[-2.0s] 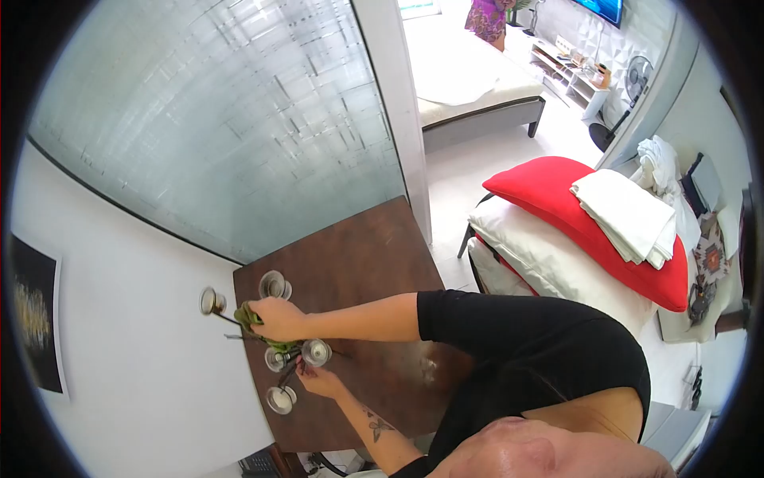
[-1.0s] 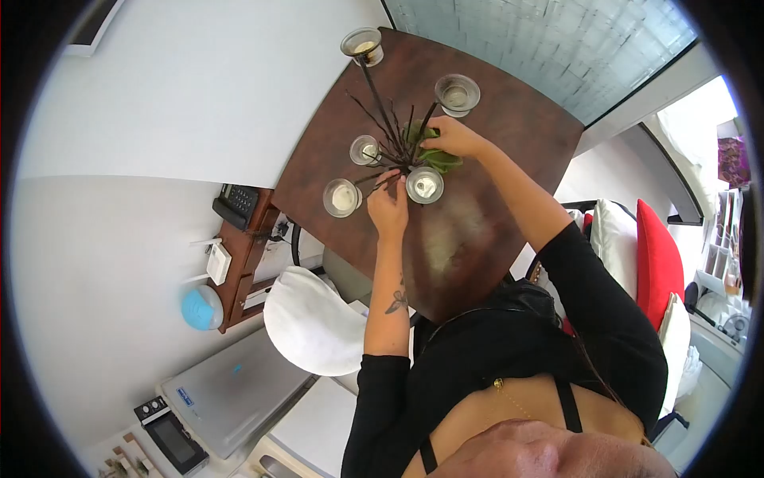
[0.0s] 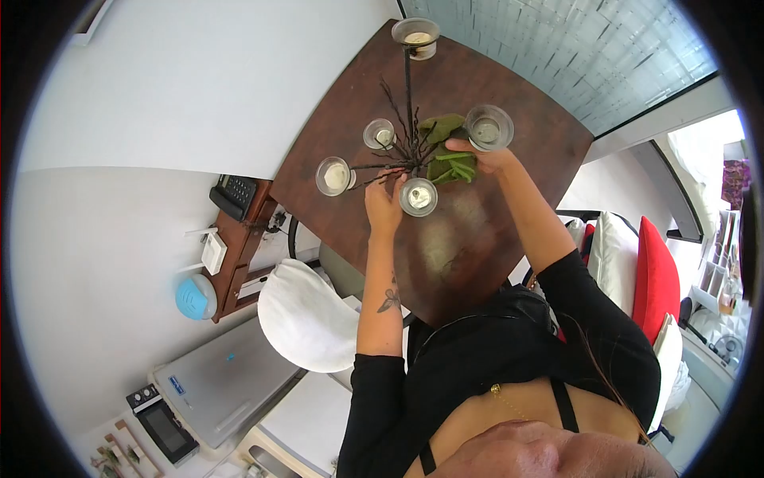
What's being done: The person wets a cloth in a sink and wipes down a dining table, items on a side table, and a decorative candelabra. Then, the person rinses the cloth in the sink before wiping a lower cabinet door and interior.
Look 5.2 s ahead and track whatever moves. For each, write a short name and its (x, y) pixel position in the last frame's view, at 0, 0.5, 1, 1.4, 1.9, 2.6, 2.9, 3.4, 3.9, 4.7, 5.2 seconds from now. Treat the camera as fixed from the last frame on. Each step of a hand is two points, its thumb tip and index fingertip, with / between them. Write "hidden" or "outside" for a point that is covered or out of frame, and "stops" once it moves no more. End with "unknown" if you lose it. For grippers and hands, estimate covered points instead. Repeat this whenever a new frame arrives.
green cleaning cloth: (448, 151) (453, 144) (448, 154) (464, 181) (427, 149) (500, 209) (503, 245) (440, 282) (419, 223) (405, 233) (406, 195)
black branched candelabra with glass cups: (414, 163) (415, 161) (415, 161) (410, 162) (405, 157) (408, 167) (425, 191) (435, 193) (435, 193) (445, 197) (455, 188)
left hand: (404, 175)/(399, 171) (403, 173)/(400, 170) (404, 172)/(400, 170) (404, 172)/(399, 169) (399, 168)/(394, 166) (409, 183)/(401, 176) (451, 222)/(431, 199) (441, 282)/(431, 255) (407, 239)/(426, 207) (399, 239)/(379, 213) (390, 194)/(392, 171)
right hand: (446, 142)/(441, 131) (458, 147)/(442, 139) (441, 152)/(440, 137) (470, 152)/(459, 146) (414, 139)/(417, 132) (506, 199)/(498, 181) (505, 245)/(496, 223) (457, 275)/(446, 263) (461, 280)/(452, 244) (464, 223)/(467, 205) (476, 203)/(476, 191)

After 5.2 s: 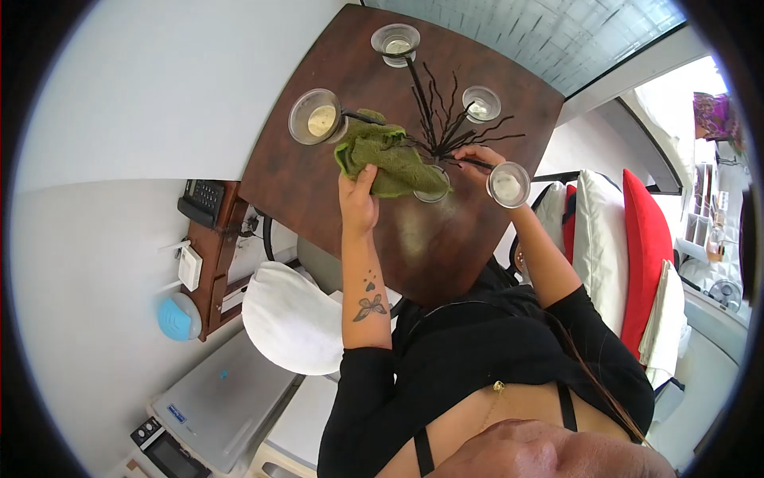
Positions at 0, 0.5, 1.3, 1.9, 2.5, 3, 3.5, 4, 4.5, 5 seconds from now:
green cleaning cloth: (388, 161) (384, 144) (395, 168) (378, 168) (412, 175) (381, 228) (448, 155) (410, 132) (409, 137) (401, 116)
left hand: (371, 162)/(370, 139) (355, 135)/(372, 98) (386, 173)/(392, 151) (382, 202)/(392, 189) (418, 175)/(409, 160) (369, 217)/(368, 211) (420, 203)/(391, 171) (411, 184)/(379, 129) (406, 179)/(388, 119) (387, 165)/(376, 118)
right hand: (460, 167)/(458, 155) (461, 164)/(459, 156) (461, 152)/(455, 146) (453, 151)/(449, 145) (452, 150)/(448, 146) (497, 195)/(493, 184) (473, 177)/(468, 138) (433, 148)/(427, 131) (434, 154)/(426, 138) (417, 142)/(411, 122)

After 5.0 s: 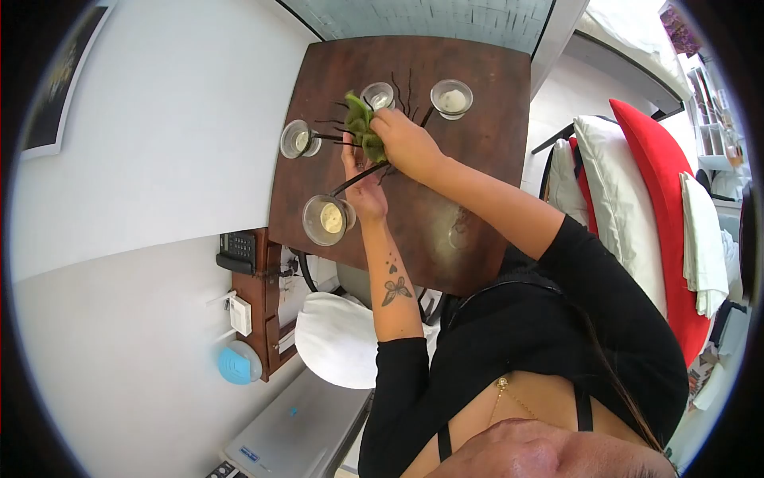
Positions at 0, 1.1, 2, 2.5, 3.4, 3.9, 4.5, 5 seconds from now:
green cleaning cloth: (364, 125) (379, 124) (369, 133) (350, 123) (395, 99) (390, 114) (390, 35) (361, 102)
black branched candelabra with glass cups: (389, 147) (386, 154) (379, 151) (384, 154) (381, 154) (378, 158) (379, 164) (375, 169)
left hand: (363, 168)/(347, 134) (350, 159)/(344, 133) (335, 147)/(336, 125) (335, 148)/(348, 132) (350, 148)/(336, 125) (342, 151)/(336, 126) stops
right hand: (386, 142)/(374, 127) (400, 144)/(390, 138) (398, 164)/(399, 160) (358, 125)/(346, 124) (391, 73)/(388, 84) (374, 117)/(382, 127) outside/(362, 6) (335, 95)/(342, 101)

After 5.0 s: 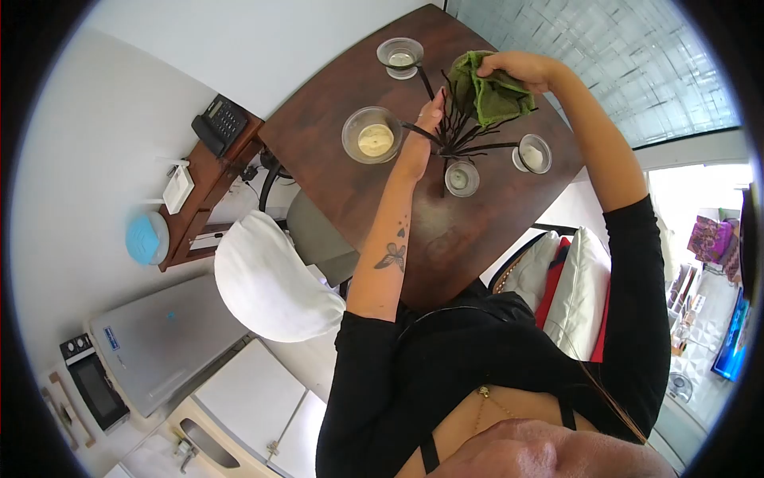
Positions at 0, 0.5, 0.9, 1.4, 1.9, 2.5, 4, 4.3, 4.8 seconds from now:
green cleaning cloth: (487, 91) (484, 86) (481, 103) (479, 105) (467, 106) (458, 130) (624, 78) (600, 228) (473, 127)
left hand: (438, 110)/(445, 93) (425, 109)/(436, 108) (439, 91)/(454, 93) (447, 143)/(456, 133) (435, 104)/(446, 96) (457, 147)/(468, 145) (417, 104)/(448, 115) (382, 182)/(398, 177) (405, 178)/(415, 172)
right hand: (477, 67)/(468, 74) (475, 78)/(456, 68) (476, 99)/(461, 98) (497, 98)/(480, 100) (492, 115)/(472, 115) (485, 163)/(461, 143) unknown

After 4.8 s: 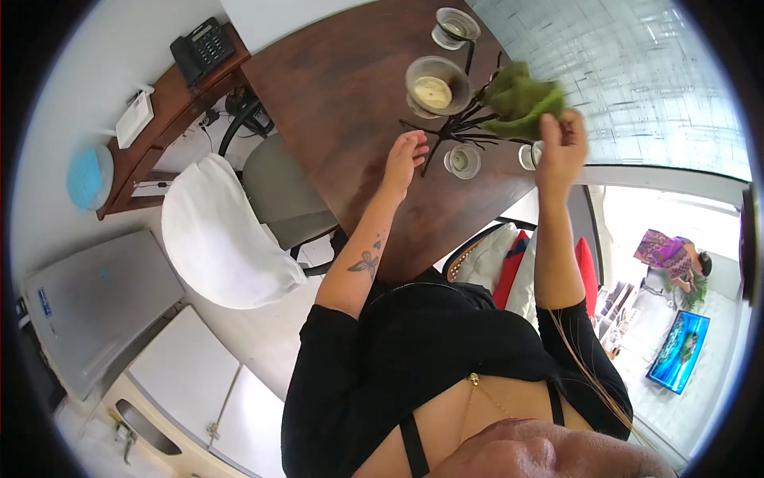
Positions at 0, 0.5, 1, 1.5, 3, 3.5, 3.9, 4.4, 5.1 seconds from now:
green cleaning cloth: (522, 102) (503, 103) (506, 98) (493, 107) (468, 144) (419, 186) (370, 202) (518, 159) (473, 75)
black branched candelabra with glass cups: (446, 130) (453, 122) (457, 117) (452, 122) (447, 74) stops
left hand: (412, 136)/(421, 133) (437, 137)/(444, 127) (436, 129)/(444, 122) (436, 125)/(444, 111) (428, 88)/(419, 67) (313, 214)/(306, 199) (309, 211)/(305, 195) (306, 237)/(301, 223) (447, 82)/(440, 67)
right hand: (543, 117)/(549, 116) (471, 147)/(463, 130) (469, 146)/(460, 129) (505, 127)/(504, 114) (477, 130)/(491, 117) (412, 171)/(404, 148) (350, 221)/(336, 199) (527, 155)/(534, 142) (482, 71)/(478, 61)

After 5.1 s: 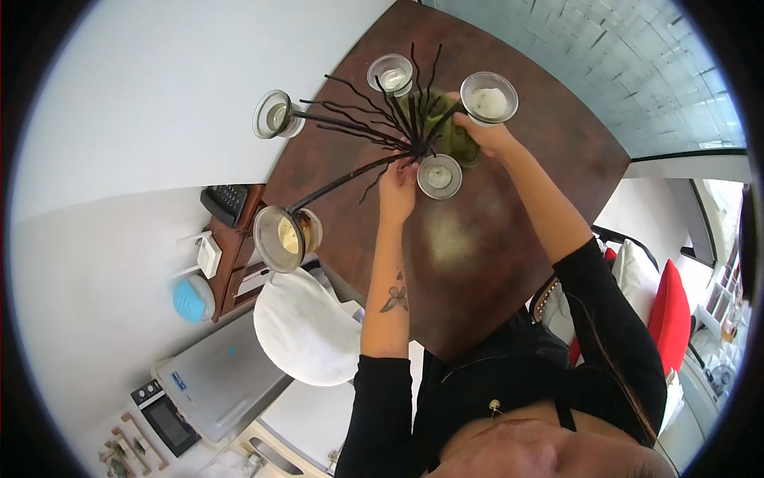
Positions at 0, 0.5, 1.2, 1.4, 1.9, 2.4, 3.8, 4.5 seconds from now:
green cleaning cloth: (446, 129) (447, 137) (440, 127) (436, 125) (430, 133) (427, 128) (424, 195) (534, 187)
left hand: (415, 163)/(403, 144) (421, 160)/(411, 150) (422, 162)/(408, 150) (422, 160)/(410, 145) (418, 159)/(410, 155) (419, 161)/(411, 152) (371, 357)/(362, 347) (367, 323)/(362, 314)
right hand: (454, 116)/(443, 105) (435, 126)/(421, 117) (429, 126)/(414, 115) (426, 113)/(413, 114) (419, 116)/(404, 117) (412, 126)/(400, 125) (394, 204)/(387, 184) (542, 211)/(531, 190)

